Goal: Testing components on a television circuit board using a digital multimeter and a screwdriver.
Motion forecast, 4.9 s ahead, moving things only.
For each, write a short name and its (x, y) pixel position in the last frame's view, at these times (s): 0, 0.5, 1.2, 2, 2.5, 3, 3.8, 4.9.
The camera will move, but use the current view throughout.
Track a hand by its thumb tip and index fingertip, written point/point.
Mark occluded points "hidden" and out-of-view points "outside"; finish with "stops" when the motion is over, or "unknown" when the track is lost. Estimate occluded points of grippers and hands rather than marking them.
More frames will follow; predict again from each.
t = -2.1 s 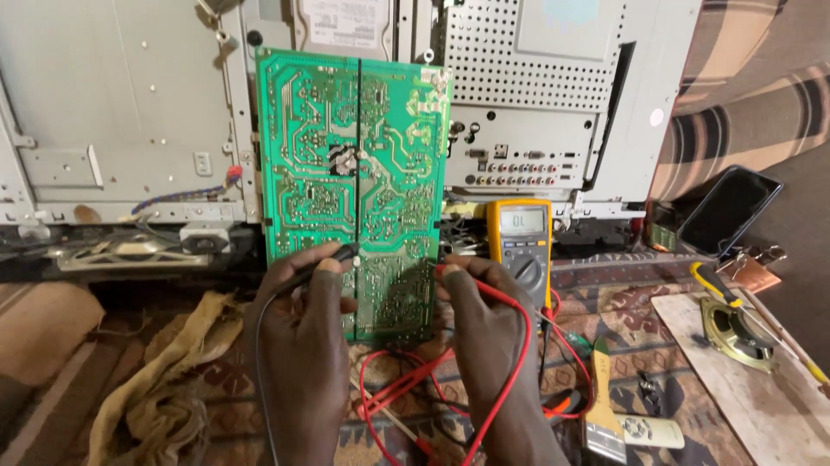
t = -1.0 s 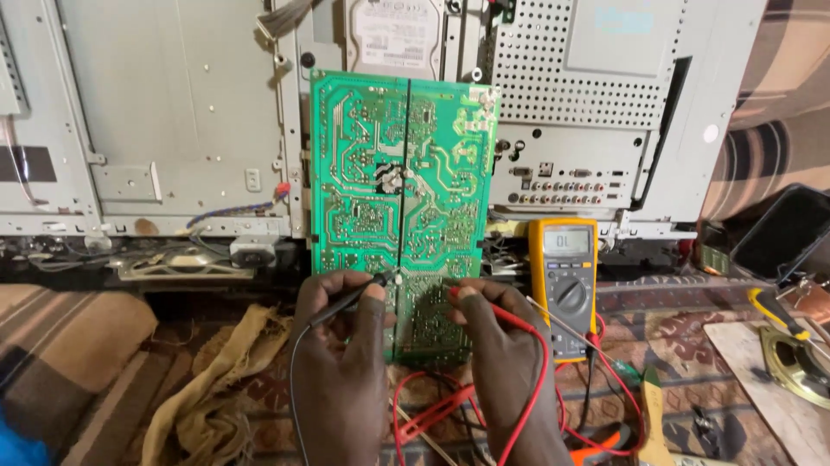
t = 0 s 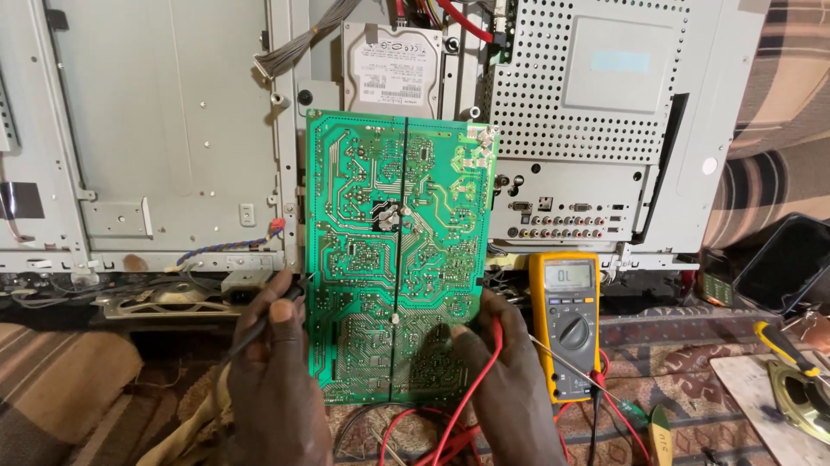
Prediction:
black multimeter probe: (268, 317) (262, 309) (271, 308) (336, 365) (360, 388) (351, 418) (305, 358) (322, 363)
red multimeter probe: (497, 330) (503, 331) (498, 331) (505, 362) (502, 405) (491, 380) (497, 353) (500, 380)
left hand: (282, 308)/(281, 281) (241, 320)/(261, 287) (265, 314)/(277, 278) (354, 333)/(367, 314) (374, 380)/(387, 352) (366, 406)/(380, 379) (339, 333)/(334, 326) (348, 350)/(354, 342)
right hand: (455, 327)/(480, 291) (466, 347)/(469, 316) (460, 339)/(471, 290) (473, 346)/(473, 325) (511, 409)/(487, 369) (479, 374)/(460, 354) (493, 351)/(472, 334) (486, 371)/(464, 353)

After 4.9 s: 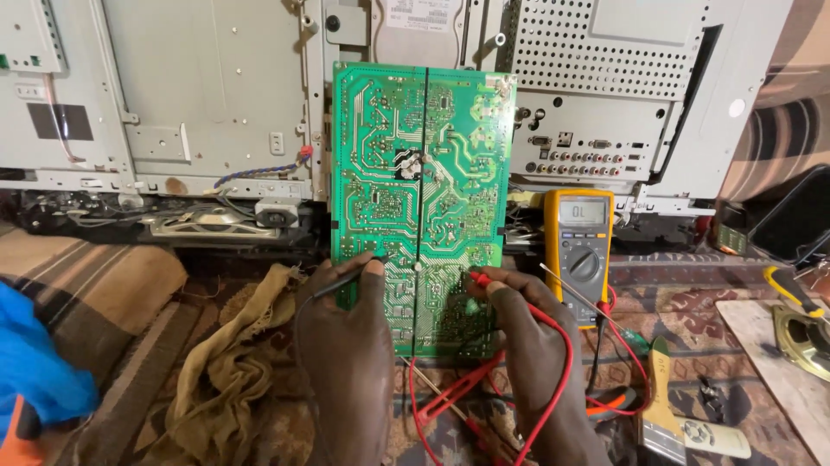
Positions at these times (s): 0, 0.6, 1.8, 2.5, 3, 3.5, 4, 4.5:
black multimeter probe: (348, 278) (368, 308) (398, 321) stops
red multimeter probe: (511, 299) (515, 306) (532, 324) (509, 329) (505, 329) stops
left hand: (372, 266)/(376, 263) (400, 302)/(400, 287) (425, 322)/(426, 302) (425, 320)/(426, 307) (425, 323)/(435, 314) (425, 323)/(431, 311) stops
right hand: (498, 288)/(478, 277) (507, 297)/(484, 287) (518, 313)/(495, 303) (488, 321)/(472, 321) (483, 322)/(470, 323) (479, 326)/(466, 322) stops

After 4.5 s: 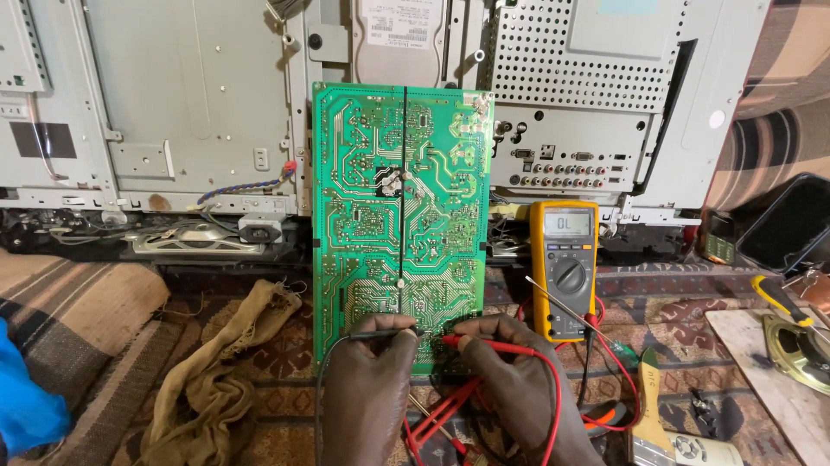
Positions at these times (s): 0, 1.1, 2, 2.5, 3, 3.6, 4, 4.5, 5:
black multimeter probe: (383, 334) (334, 320) (377, 326) stops
red multimeter probe: (488, 344) (506, 335) (505, 336) (503, 336) (503, 336) (509, 336) (502, 340) (487, 341) (486, 342)
left hand: (411, 336)/(416, 324) (367, 310)/(371, 298) (409, 330)/(418, 321) (409, 328)/(414, 317) (411, 324)/(418, 312) (411, 322)/(412, 310) (412, 324)/(413, 309) (413, 329)/(417, 317) (410, 333)/(419, 326)
right hand: (463, 339)/(451, 337) (490, 325)/(474, 324) (487, 330)/(471, 329) (483, 327)/(470, 328) (483, 330)/(467, 331) (487, 328)/(471, 333) (480, 331)/(465, 334) (461, 333)/(454, 332) (461, 334)/(453, 334)

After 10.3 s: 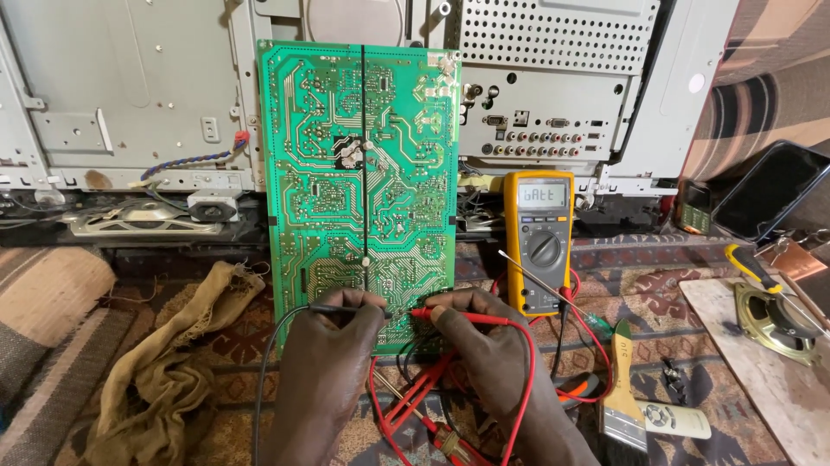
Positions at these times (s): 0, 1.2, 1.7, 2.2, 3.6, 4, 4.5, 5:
left hand: (378, 310)/(388, 311) (371, 304)/(381, 297) (366, 306)/(379, 296) (369, 295)/(380, 285) stops
right hand: (438, 309)/(427, 312) (445, 302)/(433, 310) (451, 297)/(435, 303) (451, 299)/(437, 302) (446, 296)/(433, 301) stops

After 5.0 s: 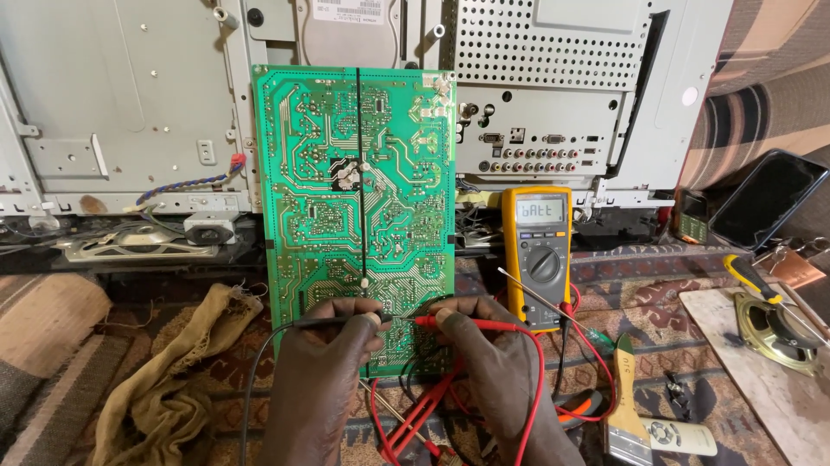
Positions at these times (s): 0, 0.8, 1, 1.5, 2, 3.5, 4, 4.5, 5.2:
black multimeter probe: (337, 321) (351, 319) (351, 319) (361, 323) (345, 316) (345, 311) (340, 311) (337, 311) (345, 310)
red multimeter probe: (464, 324) (467, 325) (469, 326) (474, 327) (473, 319) (453, 300) (478, 291) (569, 278) (566, 285)
left hand: (371, 316)/(379, 306) (386, 318)/(385, 308) (389, 318)/(389, 315) (399, 325)/(396, 316) (380, 317)/(381, 307) (388, 308)/(382, 296) (384, 309)/(378, 297) (380, 309)/(376, 296) (391, 311)/(387, 296)
right hand: (445, 315)/(431, 318) (447, 305)/(430, 317) (449, 300)/(427, 315) (458, 290)/(432, 314) (455, 289)/(438, 307) (428, 309)/(417, 269) (481, 292)/(480, 266) (542, 265)/(541, 286) (534, 274)/(539, 288)

